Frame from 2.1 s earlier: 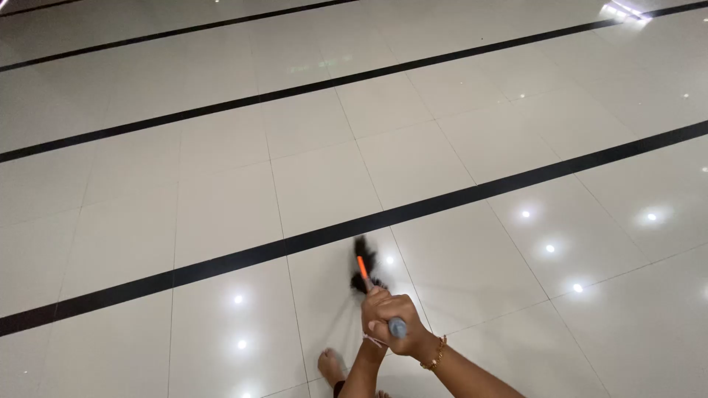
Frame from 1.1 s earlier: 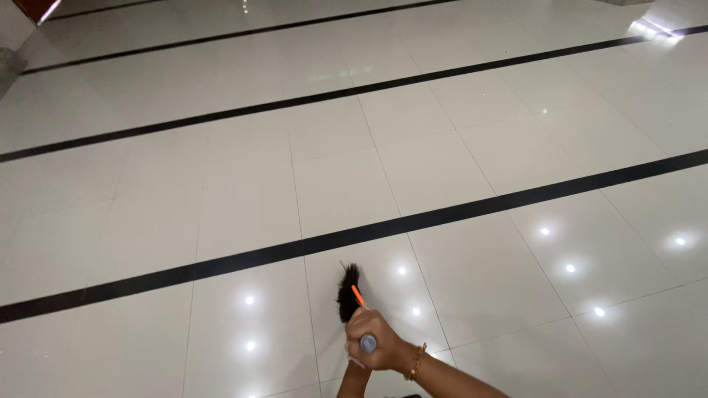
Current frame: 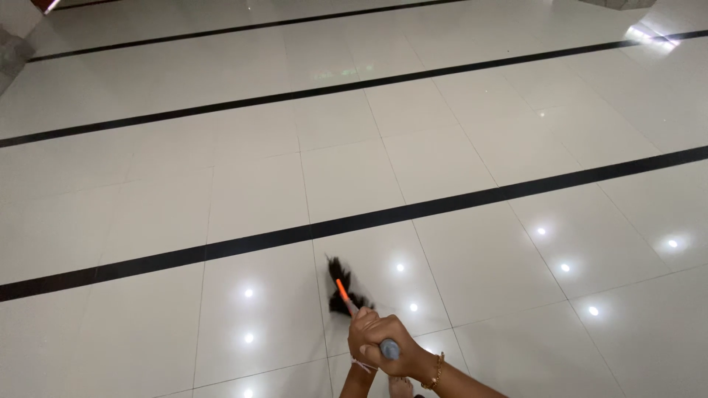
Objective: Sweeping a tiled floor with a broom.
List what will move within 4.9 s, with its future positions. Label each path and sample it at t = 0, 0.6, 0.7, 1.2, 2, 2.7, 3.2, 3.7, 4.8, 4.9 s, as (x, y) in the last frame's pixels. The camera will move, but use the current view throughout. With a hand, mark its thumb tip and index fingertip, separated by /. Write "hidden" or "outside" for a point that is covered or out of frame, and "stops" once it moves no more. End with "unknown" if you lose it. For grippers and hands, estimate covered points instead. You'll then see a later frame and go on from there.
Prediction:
broom with black bristles, orange head and grey handle: (348, 302) (310, 336) (332, 324) (329, 300) (335, 324) (290, 336) (360, 310) (309, 318) (320, 318) (321, 321)
left hand: (396, 322)/(377, 335) (365, 326)/(362, 329) (381, 320)/(376, 325) (375, 327)/(368, 340) (374, 316)/(371, 324) (359, 320)/(364, 316) (401, 319)/(391, 333) (376, 316)/(380, 314) (375, 314)/(368, 324) (380, 309)/(374, 322)
right hand: (371, 349)/(390, 352) (361, 335)/(374, 341) (370, 333)/(383, 337) (362, 341)/(383, 342) (357, 331)/(373, 335) (375, 313)/(394, 319) (377, 341)/(394, 342) (390, 319)/(406, 329) (370, 328)/(389, 330) (368, 322)/(380, 329)

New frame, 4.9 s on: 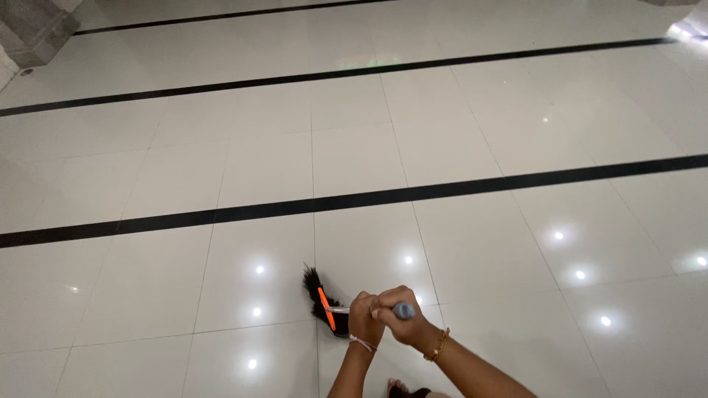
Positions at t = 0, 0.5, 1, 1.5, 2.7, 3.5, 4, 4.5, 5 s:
broom with black bristles, orange head and grey handle: (332, 310) (368, 283) (309, 311) (380, 272) (394, 291) (390, 304) (333, 301) (380, 290) (311, 314)
left hand: (390, 302)/(383, 314) (397, 313)/(383, 322) (375, 312)/(373, 316) (399, 309)/(385, 313) (434, 328)/(418, 332) (431, 327)/(417, 338) (398, 321)/(400, 323) (421, 311)/(407, 317) (379, 317)/(384, 320)
right hand: (379, 314)/(391, 321) (375, 341)/(393, 341) (383, 320)/(402, 323) (371, 345)/(389, 351) (414, 350)/(430, 353) (411, 348)/(421, 356) (412, 328)/(424, 340) (401, 322)/(414, 331) (402, 323)/(418, 334)

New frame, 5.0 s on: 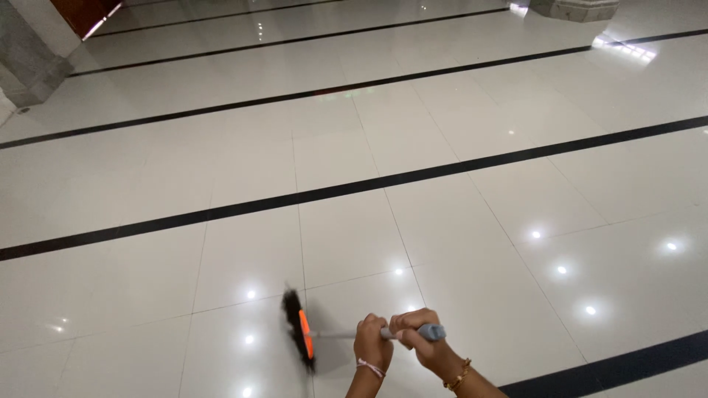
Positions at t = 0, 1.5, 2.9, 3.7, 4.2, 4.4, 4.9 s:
broom with black bristles, orange head and grey handle: (313, 334) (369, 332) (359, 311) (386, 319) (330, 326) (353, 339) (361, 326)
left hand: (383, 333)/(388, 335) (414, 339)/(405, 349) (414, 337)/(402, 346) (429, 351)/(412, 357) (397, 343)/(396, 345) (411, 349)/(406, 352) (418, 339)/(404, 349)
right hand: (404, 334)/(421, 344) (395, 360)/(410, 363) (404, 366)/(423, 366) (399, 371)/(416, 372) (406, 359)/(421, 365) (402, 362)/(412, 366) (398, 363)/(417, 364)

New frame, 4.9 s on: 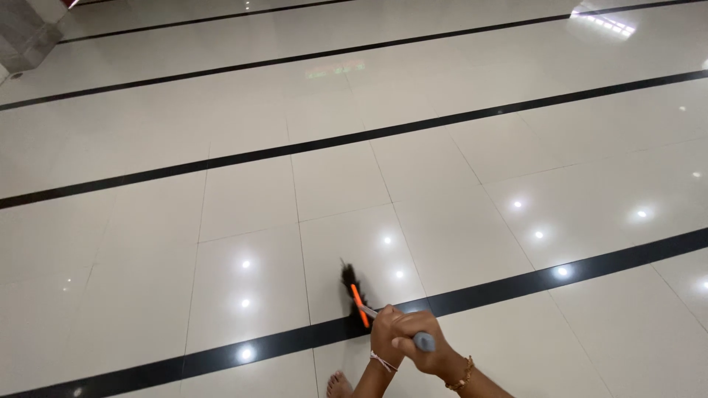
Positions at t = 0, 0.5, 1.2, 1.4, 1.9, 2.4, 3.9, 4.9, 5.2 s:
broom with black bristles, orange head and grey handle: (363, 307) (323, 322) (355, 298) (324, 306) (377, 323) (346, 317) (353, 324) (365, 312) (387, 300)
left hand: (419, 321)/(405, 331) (384, 325)/(388, 325) (413, 312)/(399, 323) (393, 309)/(391, 312) (409, 332)/(401, 339) (411, 321)/(408, 323) (394, 338)/(390, 344) (410, 337)/(398, 344) (408, 338)/(401, 345)
right hand: (400, 343)/(419, 344) (398, 330)/(410, 338) (405, 337)/(424, 336) (402, 325)/(422, 327) (396, 352)/(408, 354) (410, 338)/(424, 342) (377, 359)/(389, 362) (385, 362)/(399, 365) (391, 379)/(406, 380)

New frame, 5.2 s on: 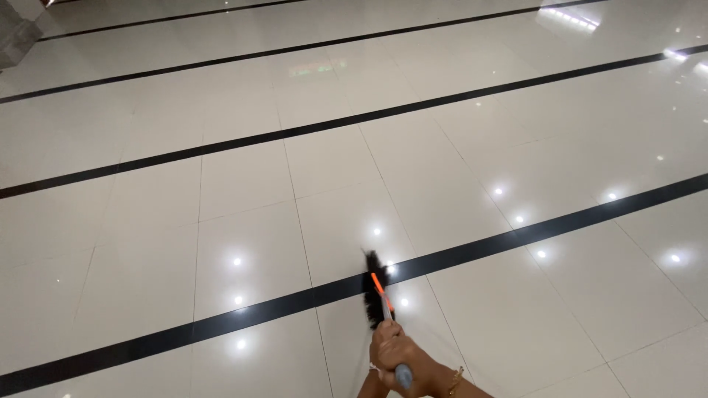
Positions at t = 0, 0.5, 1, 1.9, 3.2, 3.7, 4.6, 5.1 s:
broom with black bristles, orange head and grey handle: (383, 296) (317, 322) (368, 307) (375, 309) (363, 311) (296, 356) (319, 340) (328, 346)
left hand: (404, 333)/(397, 340) (381, 323)/(386, 320) (410, 334)/(395, 343) (413, 331)/(399, 341) (387, 320)/(379, 334) (359, 333)/(361, 338) (373, 333)/(359, 348) (369, 325)/(365, 332)
right hand: (389, 373)/(403, 373) (397, 328)/(403, 338) (383, 362)/(401, 359) (388, 353)/(401, 356) (375, 355)/(387, 358) (364, 349)/(372, 355) (359, 364)/(376, 356) (359, 338)/(374, 339)

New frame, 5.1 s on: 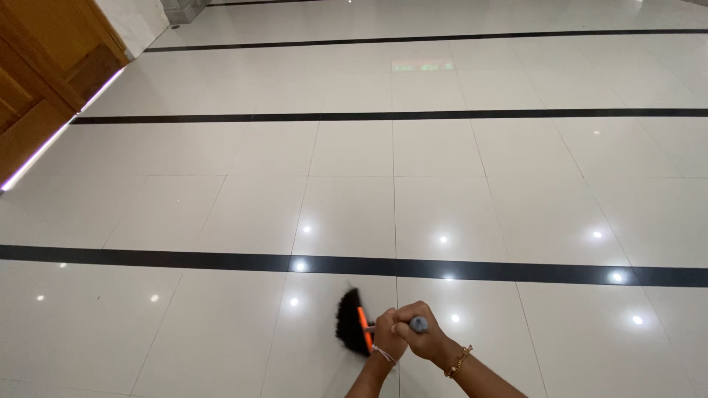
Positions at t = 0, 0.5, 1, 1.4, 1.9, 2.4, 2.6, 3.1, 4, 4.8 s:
broom with black bristles, orange head and grey handle: (366, 328) (357, 316) (366, 331) (399, 305) (294, 336) (376, 320) (367, 326) (325, 362) (290, 317) (346, 305)
left hand: (409, 322)/(404, 327) (418, 332)/(405, 343) (409, 326)/(402, 336) (420, 321)/(413, 340) (358, 333)/(357, 338) (394, 375)/(391, 383) (408, 392)/outside (386, 342)/(382, 353) (358, 314)/(357, 319) (394, 315)/(384, 323)
right hand: (398, 329)/(413, 334) (413, 356)/(434, 356) (398, 341)/(413, 345) (390, 363)/(404, 368) (368, 360)/(387, 355) (364, 391)/(373, 391) outside (382, 364)/(398, 360) (377, 345)/(393, 335) (370, 342)/(383, 338)

